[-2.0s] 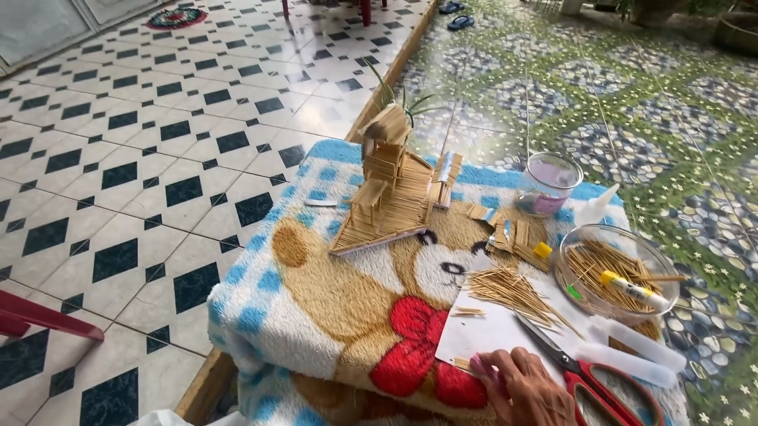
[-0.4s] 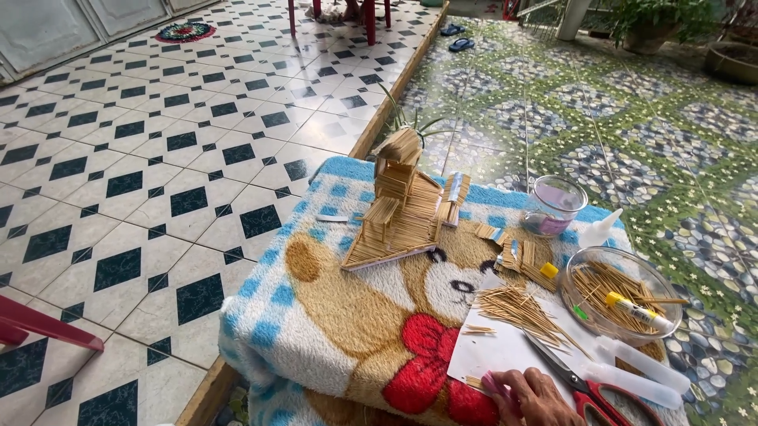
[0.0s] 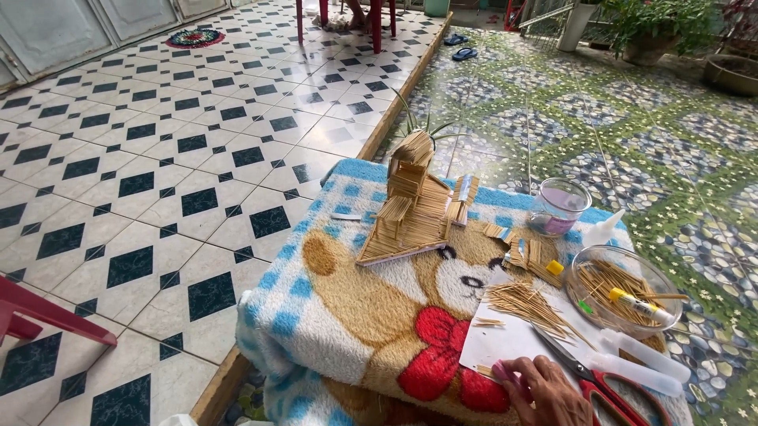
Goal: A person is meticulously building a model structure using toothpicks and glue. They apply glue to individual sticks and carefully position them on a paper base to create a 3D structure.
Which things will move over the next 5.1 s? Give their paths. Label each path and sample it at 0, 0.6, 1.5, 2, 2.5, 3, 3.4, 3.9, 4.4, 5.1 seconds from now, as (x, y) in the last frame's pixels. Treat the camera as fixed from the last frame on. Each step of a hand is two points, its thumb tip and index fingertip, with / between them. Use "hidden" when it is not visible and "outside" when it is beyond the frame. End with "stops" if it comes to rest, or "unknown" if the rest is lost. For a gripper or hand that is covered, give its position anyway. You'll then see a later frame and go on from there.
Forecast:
pink rectangular block: (502, 373) (504, 372) (507, 372) (507, 371) (531, 372) (514, 374) (509, 374) stops
right hand: (497, 376)/(503, 372) (499, 374)/(505, 371) (504, 374)/(510, 367) (505, 375)/(509, 367) (524, 374)/(529, 364) (510, 376)/(516, 362) (508, 378)/(509, 366) stops

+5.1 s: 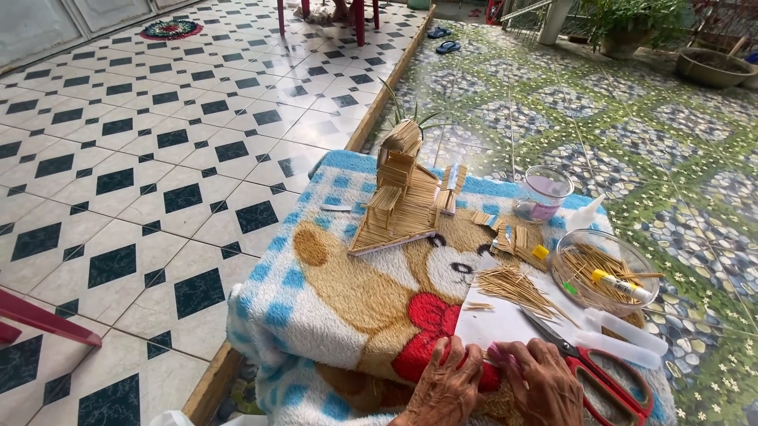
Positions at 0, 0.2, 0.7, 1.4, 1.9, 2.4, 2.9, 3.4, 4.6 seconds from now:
left hand: (469, 375)/(476, 352) (469, 376)/(476, 351) (470, 375)/(476, 349) (472, 379)/(476, 351) (473, 373)/(476, 353) (491, 413)/(476, 355) stops

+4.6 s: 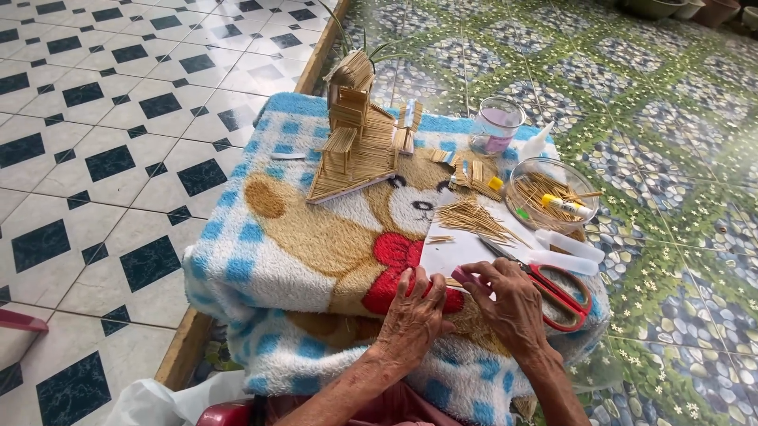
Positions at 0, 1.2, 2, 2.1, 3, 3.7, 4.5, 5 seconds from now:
pink rectangular block: (464, 277) (457, 281) (456, 281) (456, 280) (457, 281) (472, 280) (468, 283) (479, 285)
right hand: (461, 281)/(465, 271) (459, 284)/(459, 274) (459, 285)/(458, 274) (459, 285)/(458, 275) (461, 285)/(459, 276) (468, 282)/(474, 271) (469, 287)/(471, 276) (480, 290)/(482, 279)

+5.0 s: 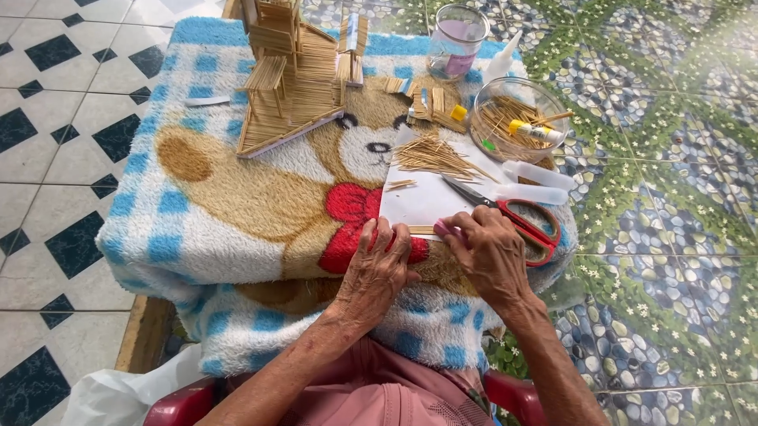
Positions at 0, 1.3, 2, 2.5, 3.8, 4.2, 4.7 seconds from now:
pink rectangular block: (445, 230) (456, 202) stops
left hand: (418, 280)/(400, 239) (418, 279)/(401, 237) (420, 277)/(405, 234) (417, 266)/(403, 225) (433, 284)/(417, 225) (431, 284)/(416, 224) (432, 279)/(416, 219)
right hand: (446, 237)/(447, 224) (425, 237)/(431, 228) (428, 233)/(430, 231) (439, 234)/(426, 228) (444, 237)/(428, 229) (454, 250)/(441, 206) (446, 265)/(431, 222)

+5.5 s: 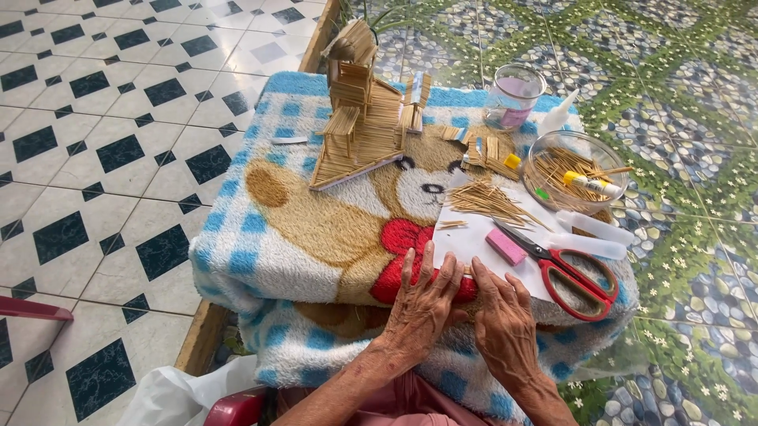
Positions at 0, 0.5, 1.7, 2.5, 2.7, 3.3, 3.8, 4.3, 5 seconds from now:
right hand: (491, 313)/(478, 263) (493, 316)/(481, 266) (495, 306)/(485, 263) (488, 300)/(491, 261) (491, 301)/(490, 262) (492, 303)/(488, 263) (494, 307)/(485, 265) (494, 307)/(482, 266) (517, 285)/(511, 262)

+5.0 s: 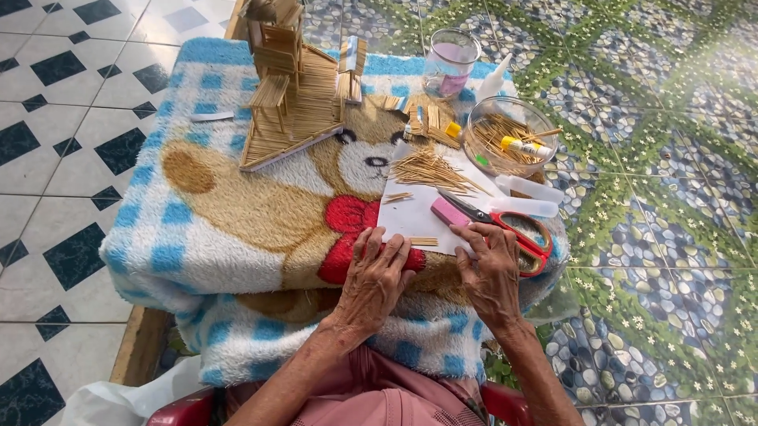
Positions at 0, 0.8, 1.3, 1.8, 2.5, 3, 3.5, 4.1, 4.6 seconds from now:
left hand: (414, 270)/(408, 242) (408, 267)/(408, 239) (398, 246)/(399, 225) (395, 244)/(392, 238) stops
right hand: (461, 248)/(454, 227) (438, 253)/(438, 228) (436, 246)/(436, 228) (435, 245)/(435, 230) (436, 244)/(436, 229) (434, 243)/(436, 229) (435, 245)/(437, 230) (435, 242)/(436, 226) (436, 241)/(437, 240)

